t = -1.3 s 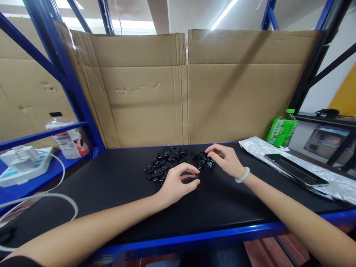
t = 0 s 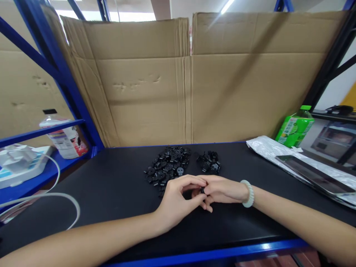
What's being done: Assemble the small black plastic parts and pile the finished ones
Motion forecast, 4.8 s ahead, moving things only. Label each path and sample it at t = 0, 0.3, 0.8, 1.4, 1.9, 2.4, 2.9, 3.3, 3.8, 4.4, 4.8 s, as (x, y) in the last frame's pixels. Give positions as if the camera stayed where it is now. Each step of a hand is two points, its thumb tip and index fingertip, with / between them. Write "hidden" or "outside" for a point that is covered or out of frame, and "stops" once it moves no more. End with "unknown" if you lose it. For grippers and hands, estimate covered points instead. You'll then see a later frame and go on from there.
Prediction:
small black plastic part: hidden hidden hidden hidden (196, 184) (199, 191) (202, 186) (205, 192) (206, 197) (207, 183) hidden
left hand: (205, 197)/(208, 188) (206, 201)/(211, 195) (195, 189)/(202, 186) (217, 236)/(218, 205) (222, 248)/(221, 204) (204, 199)/(207, 190) (207, 194)/(205, 182) (207, 196)/(211, 188) (210, 204)/(215, 196) (200, 185)/(200, 178) (200, 192)/(203, 169)
right hand: (203, 195)/(193, 190) (211, 202)/(197, 192) (211, 202)/(196, 188) (214, 162)/(206, 152) (214, 168)/(204, 165) (204, 190)/(202, 190) (204, 192)/(202, 182) (208, 197)/(198, 188) (213, 206)/(198, 195) (212, 191)/(200, 180) (216, 158)/(210, 149)

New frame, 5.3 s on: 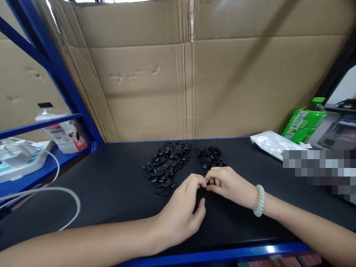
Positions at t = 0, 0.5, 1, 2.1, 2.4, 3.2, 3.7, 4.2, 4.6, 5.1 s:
small black plastic part: (204, 185) (201, 182) (204, 189) (207, 184) (213, 155) hidden hidden hidden hidden hidden
small black plastic part: hidden hidden hidden hidden hidden hidden (206, 194) (207, 188) (207, 180) hidden
left hand: (202, 199)/(210, 188) (205, 187)/(205, 178) (209, 194)/(214, 185) (199, 185)/(204, 178) (201, 194)/(211, 187) (182, 202)/(189, 192) (207, 202)/(213, 192) (202, 194)/(205, 185) (198, 186)/(198, 179) (209, 221)/(221, 204)
right hand: (206, 186)/(205, 187) (203, 186)/(201, 180) (208, 196)/(197, 183) (215, 194)/(199, 181) (220, 162)/(209, 152) (219, 162)/(208, 162) (212, 174)/(207, 172) (207, 189)/(204, 191) (214, 187)/(203, 173) (219, 152)/(214, 141)

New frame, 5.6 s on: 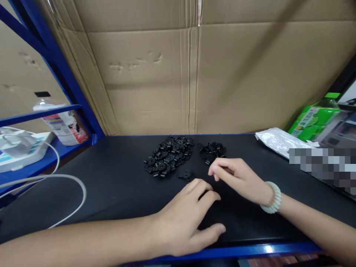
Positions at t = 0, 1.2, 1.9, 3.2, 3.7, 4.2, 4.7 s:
small black plastic part: hidden (203, 179) (208, 177) (212, 192) (211, 185) hidden hidden
small black plastic part: hidden hidden hidden hidden hidden (185, 172) (198, 177)
left hand: (222, 231)/(224, 203) (205, 214)/(199, 218) (209, 186)/(210, 170) (213, 199)/(221, 192) (204, 180)/(209, 174) (183, 164)/(191, 160) (203, 185)/(207, 177)
right hand: (215, 167)/(213, 177) (205, 182)/(195, 171) (211, 182)/(205, 168) (220, 200)/(208, 192) (216, 197)/(200, 179) (225, 155)/(217, 144) (216, 170)/(209, 163)

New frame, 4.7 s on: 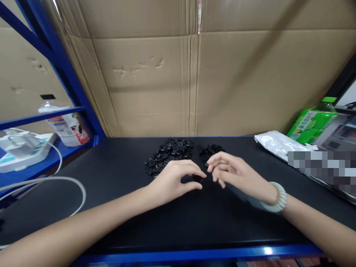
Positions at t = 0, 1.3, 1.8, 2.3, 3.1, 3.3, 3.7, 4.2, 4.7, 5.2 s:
small black plastic part: (197, 178) (209, 191) (210, 194) (215, 170) hidden hidden hidden hidden hidden hidden
small black plastic part: hidden hidden hidden hidden hidden hidden hidden (203, 182) (207, 186) (212, 190)
left hand: (202, 187)/(206, 178) (219, 201)/(219, 190) (217, 203)/(218, 193) (203, 181)/(204, 171) (212, 208)/(204, 180) (212, 209)/(204, 180) (201, 193)/(209, 184) (204, 189)/(207, 180) (211, 193)/(216, 181) (209, 192)/(212, 187)
right hand: (214, 172)/(208, 164) (217, 203)/(199, 190) (217, 203)/(202, 192) (222, 179)/(207, 164) (222, 165)/(210, 162) (221, 171)/(208, 170) (223, 167)/(213, 169) (210, 186)/(206, 179) (209, 192)/(194, 180) (211, 200)/(200, 190)

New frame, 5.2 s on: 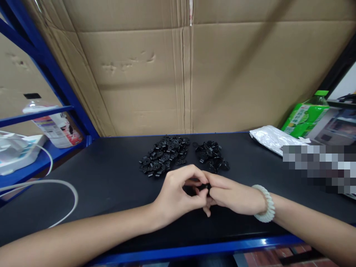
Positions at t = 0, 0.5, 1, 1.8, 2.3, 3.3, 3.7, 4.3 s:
small black plastic part: (206, 187) (214, 151) hidden hidden hidden hidden hidden hidden
small black plastic part: hidden hidden hidden (195, 168) (199, 176) (203, 180) (201, 171) hidden
left hand: (203, 190)/(206, 184) (198, 184)/(202, 171) (204, 197)/(203, 175) (194, 173)/(192, 164) (202, 182)/(205, 172) (198, 176)/(203, 170) (194, 171)/(199, 163) (195, 180)/(200, 167)
right hand: (205, 197)/(193, 188) (218, 158)/(210, 145) (216, 159)/(206, 152) (200, 174)/(198, 171) (201, 178)/(193, 172) (201, 186)/(191, 172) (209, 179)/(199, 166) (219, 155)/(209, 143)

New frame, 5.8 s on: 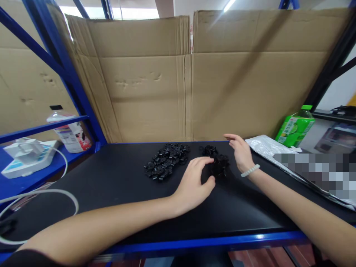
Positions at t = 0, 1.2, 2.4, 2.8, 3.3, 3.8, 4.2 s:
small black plastic part: hidden (207, 187) (202, 191) (201, 189) (200, 187) (198, 181) (211, 159)
small pile of black plastic parts: (217, 163) (210, 158) stops
left hand: (210, 175)/(214, 159) (208, 195)/(212, 182) (203, 196)/(207, 190) (202, 195)/(208, 189) (198, 186)/(204, 181) (190, 178)/(192, 176) (194, 192)/(200, 183)
right hand: (229, 140)/(224, 139) (204, 169)/(215, 186) (209, 199)/(195, 187) (209, 198)/(198, 185) (205, 196)/(191, 180) (204, 190)/(190, 171) (215, 169)/(206, 159)

